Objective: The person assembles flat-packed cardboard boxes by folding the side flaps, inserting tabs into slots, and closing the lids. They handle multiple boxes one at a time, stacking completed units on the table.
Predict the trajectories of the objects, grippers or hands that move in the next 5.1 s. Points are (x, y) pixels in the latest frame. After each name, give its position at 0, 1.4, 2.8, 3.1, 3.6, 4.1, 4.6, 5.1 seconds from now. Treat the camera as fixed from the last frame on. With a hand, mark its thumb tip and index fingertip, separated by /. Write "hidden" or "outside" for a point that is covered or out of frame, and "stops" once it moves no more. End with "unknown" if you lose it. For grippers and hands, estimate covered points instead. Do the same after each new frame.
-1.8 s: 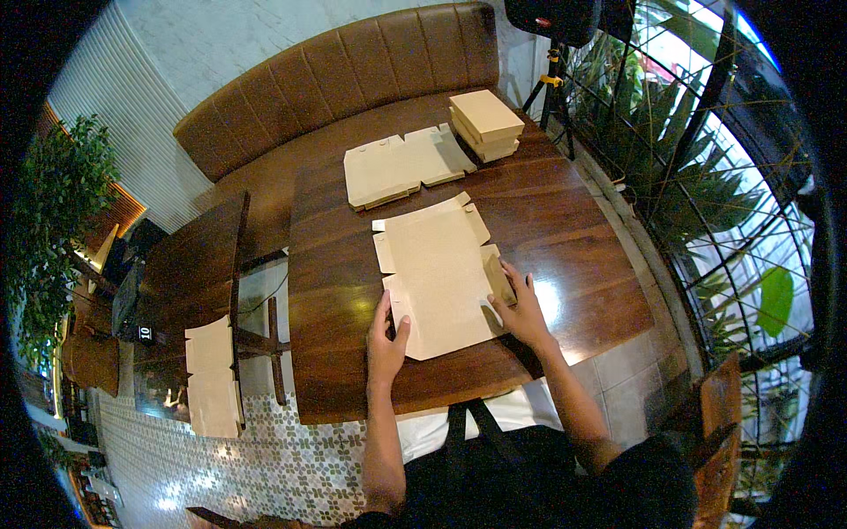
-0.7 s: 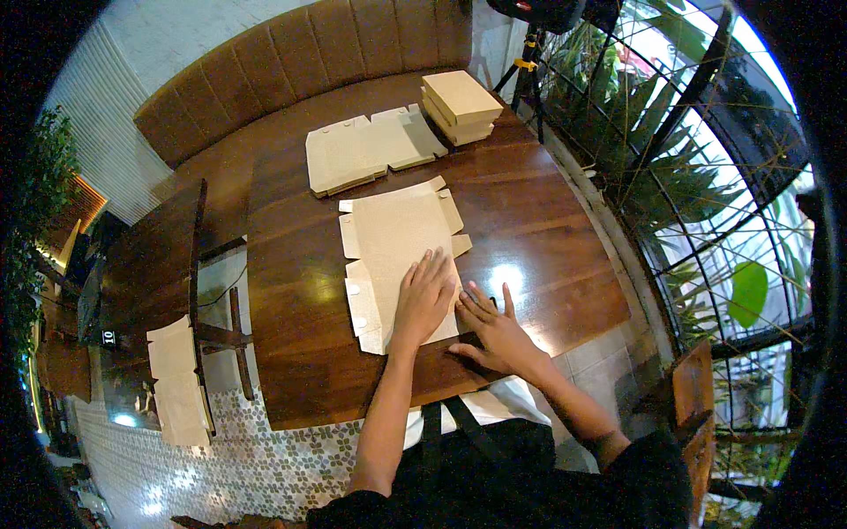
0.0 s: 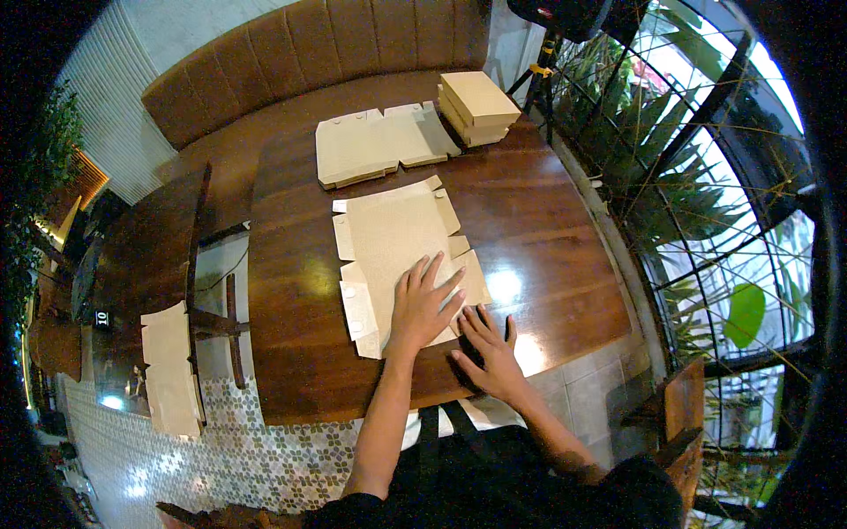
tan cardboard box blank: (402, 262) (392, 258) (385, 257) (384, 256) (383, 254) (388, 252) (396, 247) (396, 247)
left hand: (462, 295)/(463, 270) (401, 367)/(367, 344) (406, 378)/(385, 345) (403, 379)/(386, 346) (341, 322)/(336, 311) (363, 308)/(353, 287) (361, 281)/(345, 291) (361, 265)/(339, 289)
right hand: (456, 356)/(466, 315) (410, 350)/(408, 307) (376, 320)/(378, 277) (379, 323)/(378, 286) (378, 311)/(381, 278) (381, 318)/(384, 274) (371, 317)/(370, 289) (374, 323)/(368, 306)

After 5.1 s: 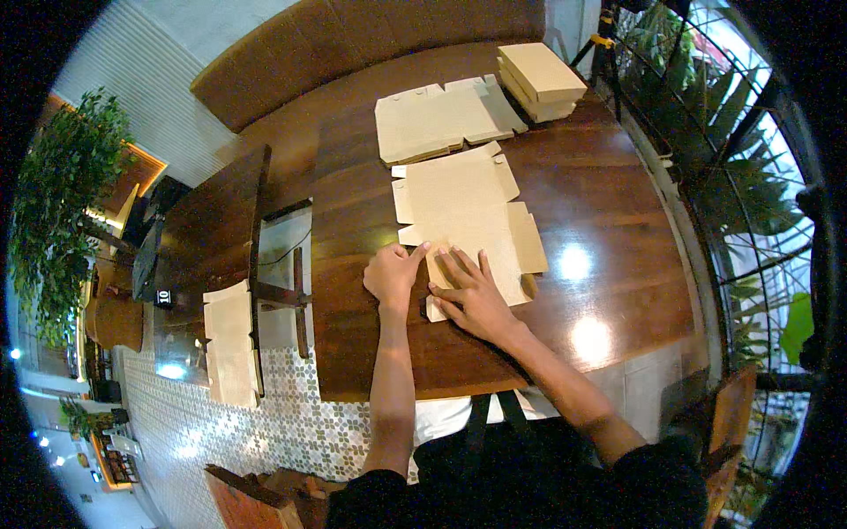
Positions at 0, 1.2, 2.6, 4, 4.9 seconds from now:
tan cardboard box blank: (463, 227) (461, 227) (476, 257) stops
left hand: (428, 245)/(404, 269) (431, 252)/(421, 235) (424, 268)/(399, 241) (433, 232)/(435, 210) (410, 196)/(403, 184)
right hand: (439, 305)/(433, 287) (443, 304)/(435, 284) (526, 233)/(529, 212) (512, 218)/(511, 201) (518, 181)/(523, 162)

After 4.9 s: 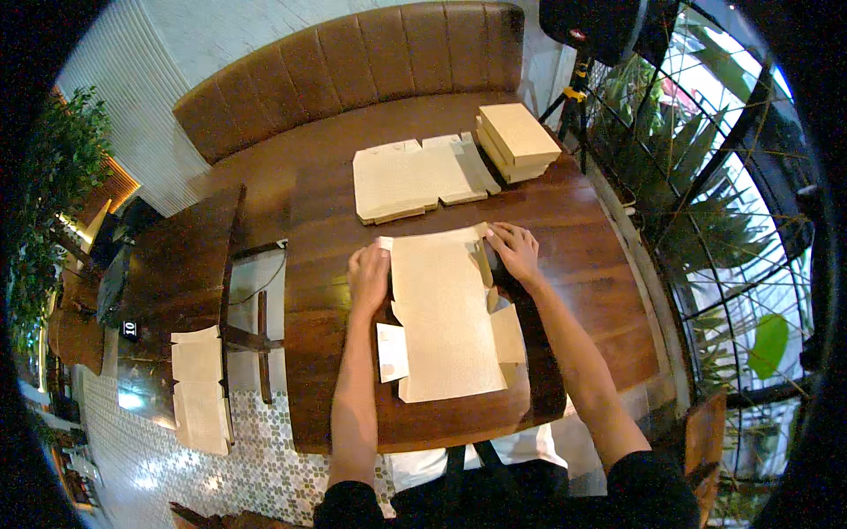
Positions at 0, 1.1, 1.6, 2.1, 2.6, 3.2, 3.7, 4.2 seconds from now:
tan cardboard box blank: (443, 312) (437, 325) (438, 327) (436, 325) (447, 337) (452, 305) (460, 305) (434, 324)
left hand: (383, 254)/(376, 241) (399, 261)/(398, 251) (404, 270)/(399, 252) (401, 263)/(390, 237) (379, 337)/(361, 306) (425, 354)/(388, 323) (482, 436)/(477, 392) (403, 347)/(402, 320)
right hand: (488, 241)/(493, 222) (473, 263)/(470, 250) (475, 267)/(474, 251) (472, 264)/(473, 245) (507, 335)/(518, 296) (511, 332)/(528, 300) (528, 357)/(539, 324) (495, 368)/(491, 347)

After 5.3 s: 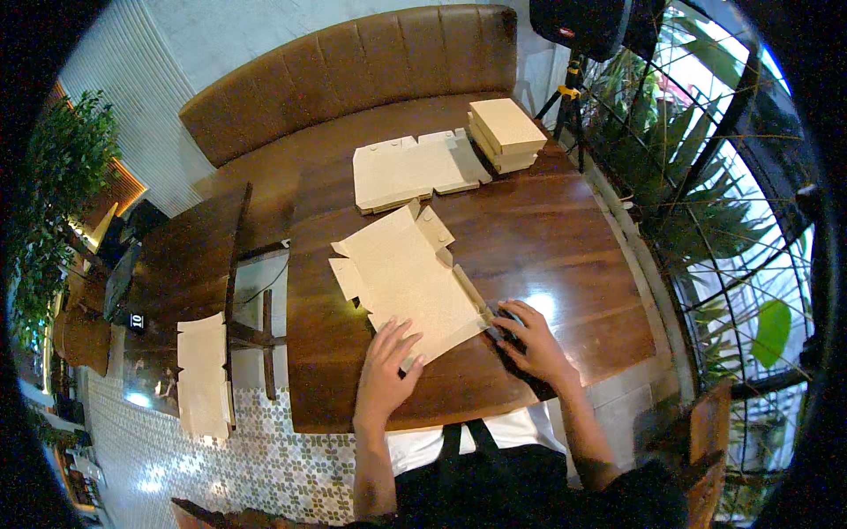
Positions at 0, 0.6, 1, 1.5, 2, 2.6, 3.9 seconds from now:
left hand: (419, 357)/(419, 336) (450, 356)/(445, 339) (464, 339)/(459, 333) (450, 341)/(444, 335) (455, 339)/(447, 326) (461, 355)/(456, 325) (461, 344)/(459, 325)
right hand: (502, 343)/(495, 319) (488, 334)/(481, 321) (473, 320)/(475, 310) (470, 322)/(471, 321) (466, 336)/(468, 319) (469, 337)/(472, 324) (469, 339)/(468, 326)

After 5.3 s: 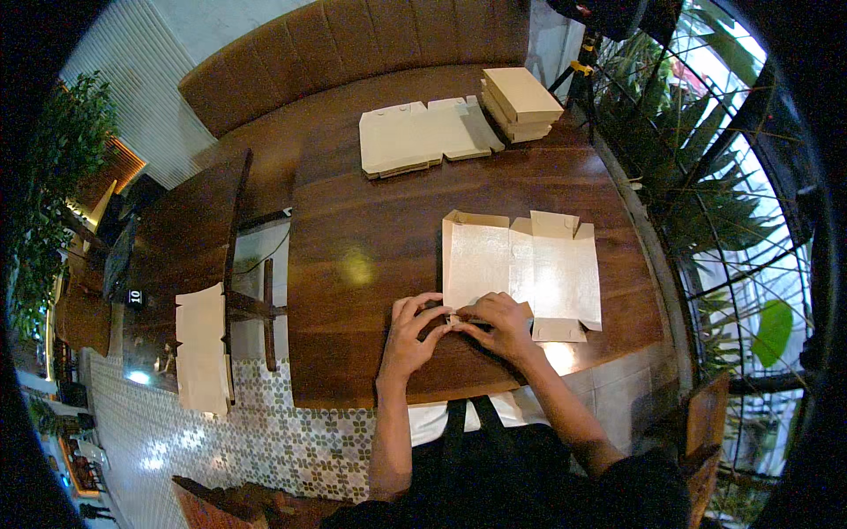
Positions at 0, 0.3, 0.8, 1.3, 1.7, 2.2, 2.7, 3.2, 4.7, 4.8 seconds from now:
tan cardboard box blank: (516, 271) (514, 271) (512, 271) (514, 269) (515, 270) (513, 271) (511, 271) (515, 275) (505, 287) (494, 295)
left hand: (448, 329)/(449, 309) (446, 327)/(446, 307) (447, 327)/(446, 315) (450, 330)/(449, 318) (449, 330)/(449, 322) (444, 328)/(443, 320) (445, 329)/(443, 326) (448, 330)/(446, 323) (441, 322)/(435, 316) (423, 308)/(415, 297)
right hand: (460, 328)/(464, 313) (462, 327)/(465, 314) (462, 328)/(464, 315) (465, 328)/(467, 316) (464, 324)/(465, 313) (466, 315)/(465, 309) (461, 317)/(461, 310) (463, 319)/(462, 311) (465, 355)/(457, 345) (464, 371)/(456, 361)

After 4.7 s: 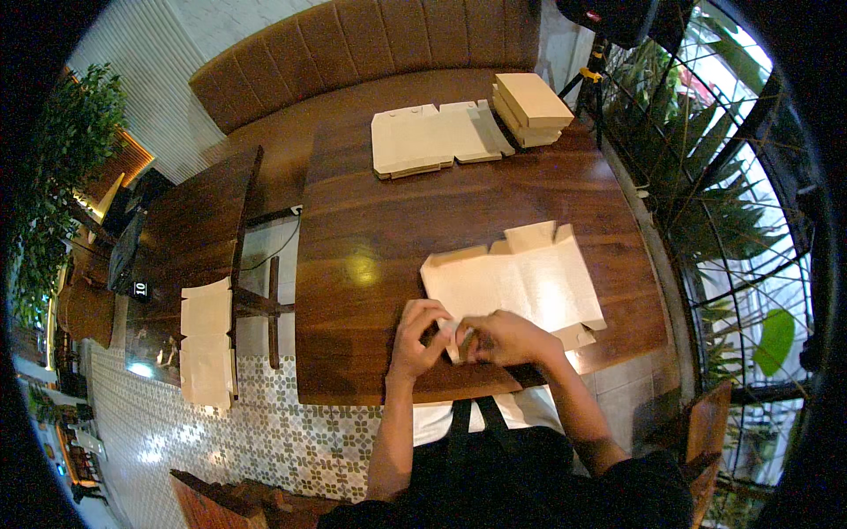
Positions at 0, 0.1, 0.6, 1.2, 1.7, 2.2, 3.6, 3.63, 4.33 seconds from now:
tan cardboard box blank: (513, 288) (502, 296) (502, 308) (508, 320) (516, 321) (513, 325) (503, 338) (503, 339) (433, 264)
left hand: (449, 322)/(443, 316) (431, 308)/(424, 296) (420, 307)/(402, 284) (421, 302)/(417, 295) (434, 310)/(432, 301) (429, 310)/(426, 302) (432, 300)/(425, 294) (433, 298)/(425, 291) (474, 284)/(470, 273)
right hand: (472, 355)/(464, 345) (470, 371)/(463, 361) (430, 293)/(425, 278) (433, 284)/(435, 287) (433, 290)/(435, 289) (432, 294)/(440, 291) (434, 294)/(441, 292) (435, 293)/(442, 290) (520, 283)/(519, 287)

